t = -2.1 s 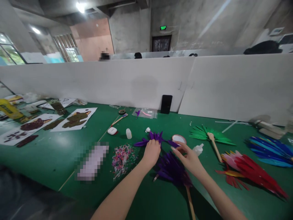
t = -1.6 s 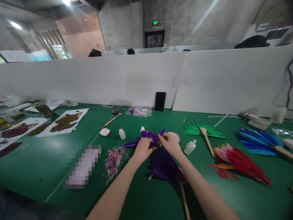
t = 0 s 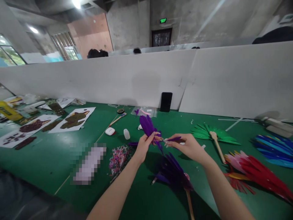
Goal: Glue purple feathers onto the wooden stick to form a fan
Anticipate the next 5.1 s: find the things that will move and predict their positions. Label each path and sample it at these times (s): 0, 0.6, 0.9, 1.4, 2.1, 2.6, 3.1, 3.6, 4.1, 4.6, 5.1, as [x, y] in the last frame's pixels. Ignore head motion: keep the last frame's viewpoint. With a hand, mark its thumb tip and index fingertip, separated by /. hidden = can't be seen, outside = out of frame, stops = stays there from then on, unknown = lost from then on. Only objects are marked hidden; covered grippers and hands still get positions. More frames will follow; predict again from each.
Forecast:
bunch of purple feathers: [148, 127] [149, 132] [153, 131] [151, 128] [144, 126] [155, 131] [148, 129] [155, 136] [149, 130] [143, 129] [152, 132]
purple feather: [174, 140] [171, 137] [191, 126] [179, 130] [176, 135] [173, 132] [183, 130] [167, 129] [172, 131] [182, 127] hidden
left hand: [155, 134]/[158, 134] [154, 133]/[155, 138] [160, 135]/[161, 138] [160, 135]/[160, 141] [151, 131]/[151, 137] [164, 139]/[163, 146] [156, 133]/[157, 138] [166, 142]/[167, 147] [157, 134]/[157, 139] [152, 131]/[153, 138] [159, 137]/[156, 132]
right hand: [167, 142]/[165, 143] [166, 139]/[165, 144] [187, 125]/[185, 131] [175, 131]/[174, 138] [167, 136]/[169, 135] [166, 132]/[172, 147] [175, 129]/[183, 144] [166, 133]/[166, 138] [167, 131]/[170, 143] [178, 125]/[183, 139] [169, 135]/[170, 126]

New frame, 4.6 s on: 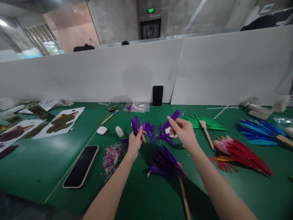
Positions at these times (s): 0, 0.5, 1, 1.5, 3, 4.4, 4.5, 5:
bunch of purple feathers: [136, 125] [145, 127] [148, 129] [151, 133] stops
purple feather: hidden hidden hidden hidden hidden [154, 113] [158, 116] [154, 126]
left hand: [144, 127]/[145, 133] [150, 131]/[148, 127] [150, 137]/[151, 126] [141, 138]/[140, 131] [142, 129]/[144, 126] [152, 107]/[154, 108] [159, 110]/[160, 110] [158, 123]/[161, 123]
right hand: [167, 118]/[173, 131] [161, 128]/[161, 119] [159, 130]/[161, 119] [160, 131]/[157, 127] [174, 126]/[168, 125] [181, 126]/[176, 123] [173, 132]/[171, 123] [162, 137]/[163, 145]

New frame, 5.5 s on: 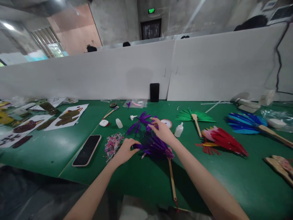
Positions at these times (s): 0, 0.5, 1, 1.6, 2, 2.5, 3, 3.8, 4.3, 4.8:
purple feather: [138, 147] [136, 152] [155, 194] [154, 177] [163, 147] [163, 148] [164, 148] [161, 151] stops
left hand: [139, 150]/[141, 146] [134, 150]/[134, 154] [148, 187]/[147, 180] [148, 165]/[144, 173] [166, 142]/[160, 142] [167, 142]/[162, 142] [166, 143]/[162, 140] [100, 167]/[87, 155] [115, 164]/[111, 150] [152, 163]/[145, 146]
right hand: [151, 125]/[150, 120] [143, 150]/[144, 154] [164, 188]/[161, 197] [177, 208]/[166, 189] [171, 175]/[180, 155] [167, 170]/[171, 154] stops

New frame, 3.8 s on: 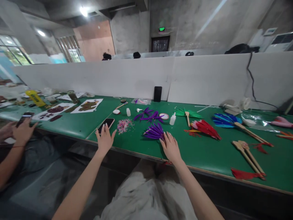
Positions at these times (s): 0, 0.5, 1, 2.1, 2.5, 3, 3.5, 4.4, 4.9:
left hand: [116, 132]/[108, 124] [127, 130]/[124, 123] [151, 131]/[147, 122] [161, 126]/[160, 125] [160, 125]/[159, 124] [161, 125]/[160, 124] [161, 124]/[159, 124] [162, 127]/[155, 126] [161, 126]/[155, 126]

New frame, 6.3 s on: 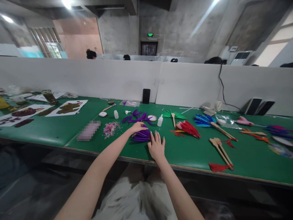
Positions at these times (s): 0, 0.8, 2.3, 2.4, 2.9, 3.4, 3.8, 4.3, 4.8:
purple feather: [147, 131] [146, 128] [149, 125] stops
left hand: [149, 129]/[147, 128] [144, 122]/[144, 123] [153, 145]/[157, 132] [153, 146]/[157, 133] [153, 147]/[159, 134] stops
right hand: [151, 142]/[151, 132] [151, 141]/[151, 132] [155, 123]/[153, 122] [150, 124]/[150, 126] [147, 124]/[153, 128] [147, 123]/[153, 128] [147, 124]/[151, 129] [149, 122]/[148, 126] [151, 121]/[149, 123]

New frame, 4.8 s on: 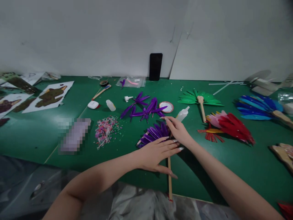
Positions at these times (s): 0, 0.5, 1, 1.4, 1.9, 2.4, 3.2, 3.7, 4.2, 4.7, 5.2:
purple feather: [137, 114] [137, 114] [147, 116] [147, 115] [159, 123] [158, 126] [159, 120] [168, 123] [167, 125] stops
left hand: [175, 176]/[183, 150] [144, 120]/[143, 111] [148, 120]/[150, 121] [145, 114]/[143, 111] [152, 120]/[153, 119] [152, 122]/[152, 125] [147, 120]/[148, 124] [155, 137]/[159, 135] [154, 136]/[158, 133] [155, 137]/[160, 134] [154, 136]/[157, 135]
right hand: [166, 119]/[162, 119] [165, 121]/[162, 120] [165, 122]/[163, 120] [167, 120]/[165, 117] [166, 124]/[165, 131] [167, 125]/[165, 133] [173, 119]/[170, 122] [163, 126]/[162, 134] [171, 120]/[167, 126] [174, 117]/[170, 121] [174, 116]/[172, 122]

